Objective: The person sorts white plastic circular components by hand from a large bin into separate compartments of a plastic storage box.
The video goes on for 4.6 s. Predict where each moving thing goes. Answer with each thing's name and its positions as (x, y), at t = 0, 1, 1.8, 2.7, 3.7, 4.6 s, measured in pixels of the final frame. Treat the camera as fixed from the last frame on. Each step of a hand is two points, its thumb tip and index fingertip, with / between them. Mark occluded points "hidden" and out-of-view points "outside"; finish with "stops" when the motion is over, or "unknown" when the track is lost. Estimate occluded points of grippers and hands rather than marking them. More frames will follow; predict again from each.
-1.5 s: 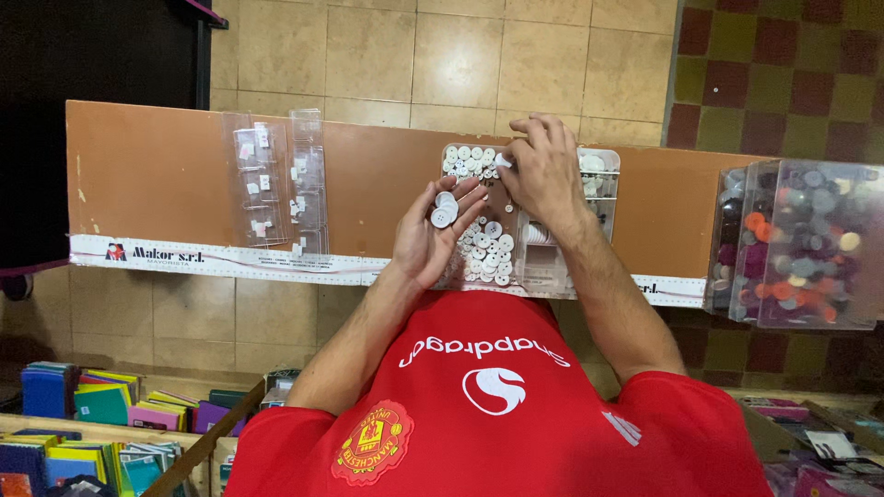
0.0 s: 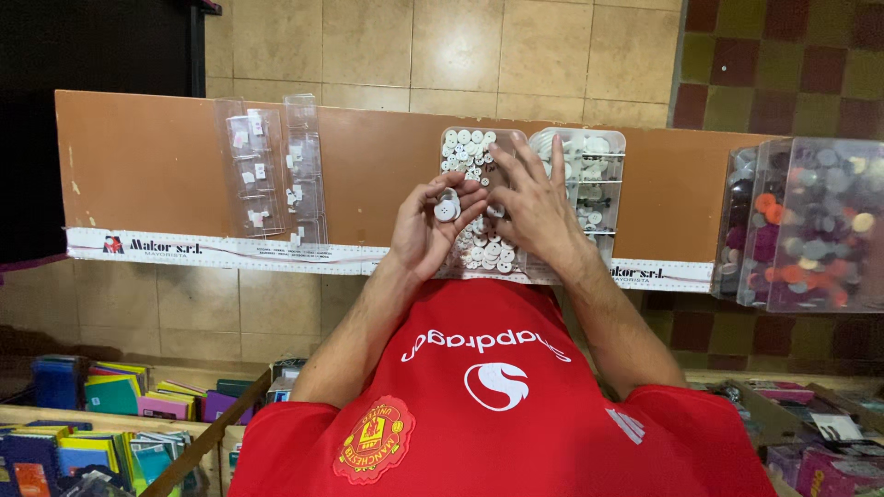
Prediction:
handful of large white buttons: (447, 207) (448, 208) (432, 198) (376, 175) hidden (456, 207)
left hand: (440, 186)/(463, 174) (442, 173)/(459, 183) (415, 167)/(439, 171) (350, 146)/(373, 144) (508, 198)/(520, 200) (449, 178)/(458, 170)
right hand: (493, 219)/(493, 201) (502, 204)/(513, 185) (502, 206)/(510, 186) (463, 217)/(457, 191) (504, 236)/(507, 226) (568, 246)/(578, 234)

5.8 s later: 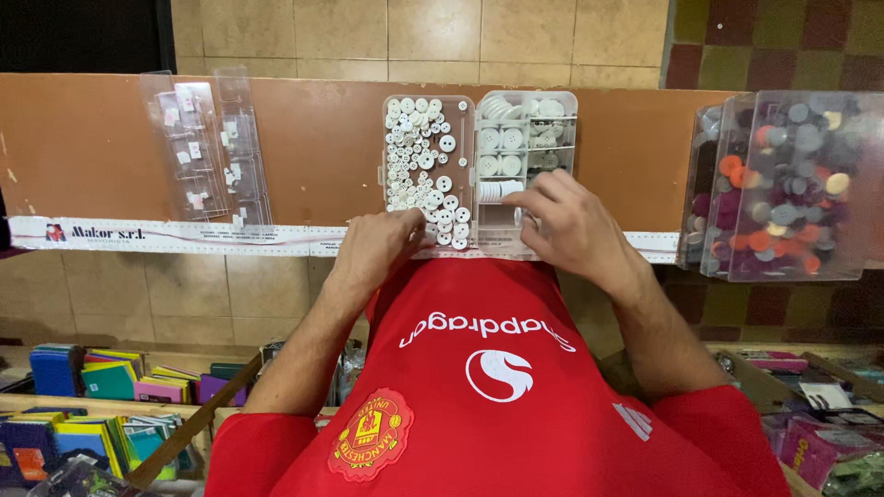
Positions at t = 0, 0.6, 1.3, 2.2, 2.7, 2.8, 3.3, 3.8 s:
large white button: hidden hidden hidden hidden (505, 188) (522, 180) (516, 207) hidden
left hand: (427, 240)/(416, 232) (489, 241)/(485, 230) (492, 181)/(487, 171) (482, 199)/(510, 189) (484, 187)/(510, 173) (472, 161)/(498, 152) (459, 155)/(477, 148) (450, 174)/(472, 146)
right hand: (526, 219)/(510, 207) (485, 236)/(476, 223) (512, 211)/(516, 213) (483, 216)/(484, 194) (502, 202)/(503, 191) (517, 191)/(519, 174) (525, 206)/(519, 209) (509, 215)/(503, 213)

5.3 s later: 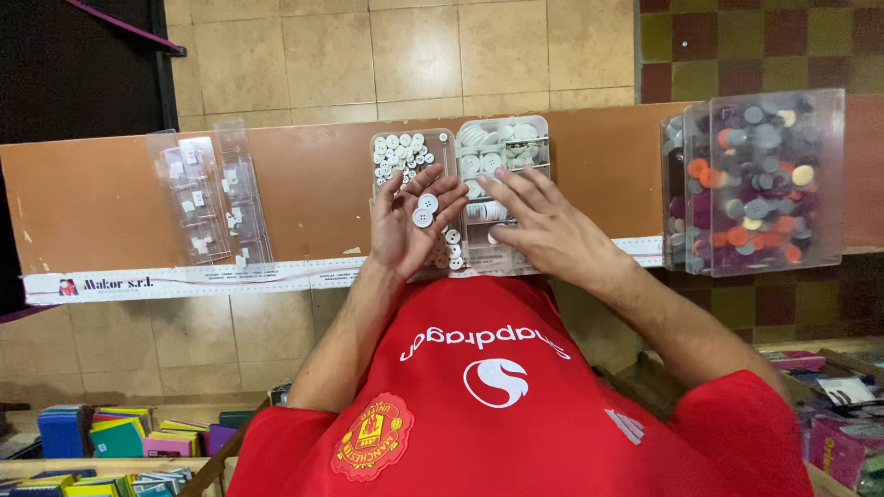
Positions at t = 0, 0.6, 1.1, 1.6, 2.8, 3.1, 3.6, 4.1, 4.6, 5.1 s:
handful of large white buttons: (424, 210) (424, 214) (446, 213) (448, 206) (466, 221) hidden hidden hidden hidden hidden
left hand: (399, 176)/(439, 169) (395, 175)/(435, 174) (418, 174)/(456, 172) (426, 176)/(458, 172) (452, 190)/(495, 185) (451, 195)/(488, 186) (356, 178)/(398, 161) (375, 204)/(371, 191) (420, 229)/(425, 220) (428, 207)/(434, 200)
right hand: (499, 232)/(495, 232) (498, 252)/(499, 241) (447, 240)/(444, 213) (462, 215)/(460, 206) (471, 231)/(467, 221) (486, 236)/(478, 226) (488, 238)/(490, 238) (488, 211)/(474, 215) (459, 218)/(449, 200) (431, 218)/(430, 202)

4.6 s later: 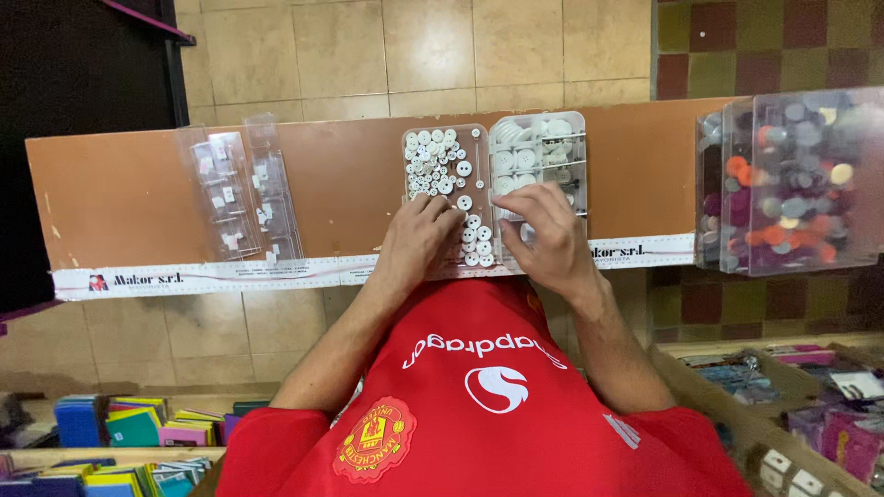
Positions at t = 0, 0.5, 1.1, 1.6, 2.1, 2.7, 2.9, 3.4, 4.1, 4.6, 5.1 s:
small bunch of white two-hole buttons: hidden (469, 205) (462, 196) (470, 192) (474, 187) (478, 182) (444, 180) (373, 174) (351, 181) (368, 182) (416, 198)
left hand: (452, 228)/(457, 218) (468, 207)/(474, 200) (466, 202)/(466, 189) (462, 200)/(471, 198) (487, 191)/(496, 188) (471, 183)/(472, 167) (458, 175)/(485, 152) (366, 156)/(378, 139) (330, 166)/(346, 143) (328, 161)/(365, 135) (391, 170)/(423, 161)
right hand: (501, 219)/(492, 202) (474, 219)/(474, 203) (468, 197)/(469, 190) (477, 191)/(472, 181) (487, 208)/(480, 185) (473, 192)/(479, 182) (467, 183)/(464, 182) (452, 187)/(452, 166) (468, 175)/(463, 159) (443, 201)/(441, 183) (421, 209)/(422, 202)

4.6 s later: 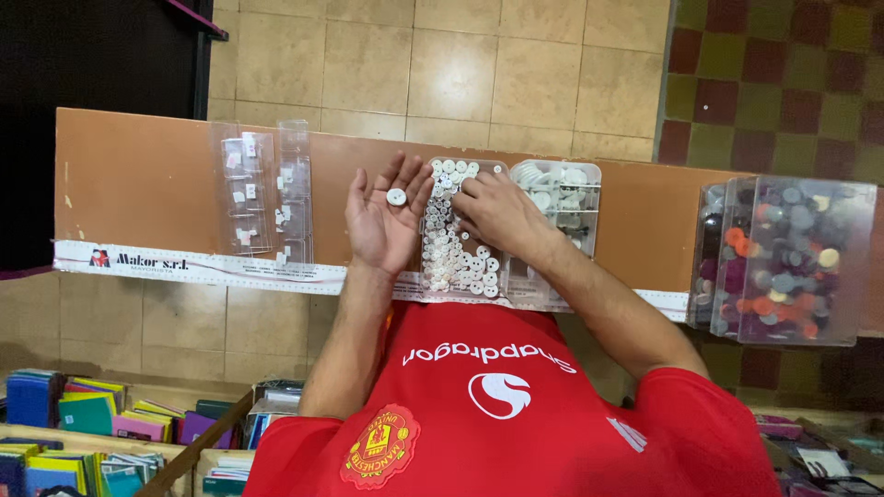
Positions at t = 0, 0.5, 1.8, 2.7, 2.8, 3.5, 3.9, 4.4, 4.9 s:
small bunch of white two-hole buttons: (396, 197) (439, 219) (409, 208) hidden hidden hidden (402, 211) (421, 215) (425, 213)
left hand: (362, 172)/(401, 153) (420, 189)/(451, 186) (400, 185)/(416, 171) (415, 184)/(432, 187) (403, 179)/(418, 185) (402, 178)/(414, 182) (397, 180)/(411, 183) (405, 188)/(423, 184) (408, 185)/(428, 182)
right hand: (461, 226)/(463, 208) (445, 231)/(448, 224) (467, 242)/(471, 231) (491, 204)/(504, 196) (482, 216)/(486, 196) (480, 217)/(481, 204) (475, 222)/(478, 210) (480, 226)/(484, 215) (478, 224)/(478, 207)

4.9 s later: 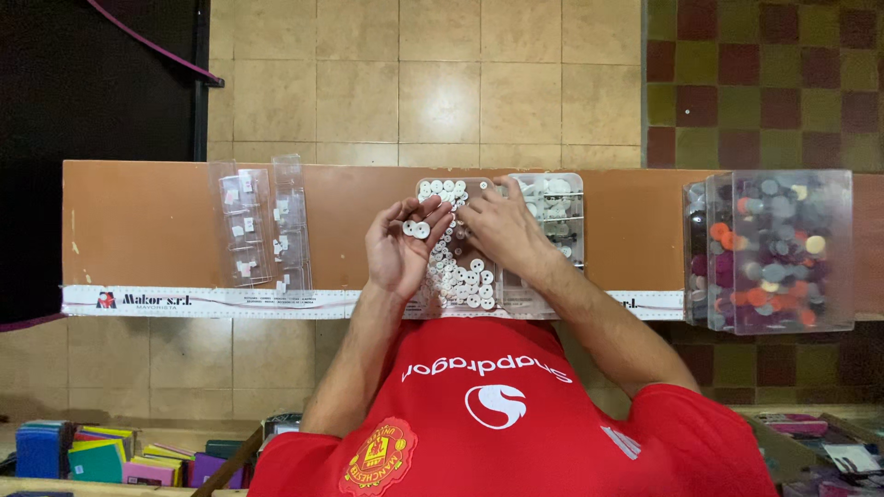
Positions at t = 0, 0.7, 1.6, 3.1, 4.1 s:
small bunch of white two-hole buttons: (416, 229) (433, 240) hidden (371, 253) (406, 262)
left hand: (397, 205)/(416, 200) (413, 217)/(432, 212) (432, 214)/(446, 202) (368, 224)/(384, 240) (405, 232)/(418, 244)
right hand: (470, 237)/(468, 221) (442, 244)/(449, 241) (433, 246)/(438, 233) (476, 271)/(477, 258) (467, 280)/(470, 266)

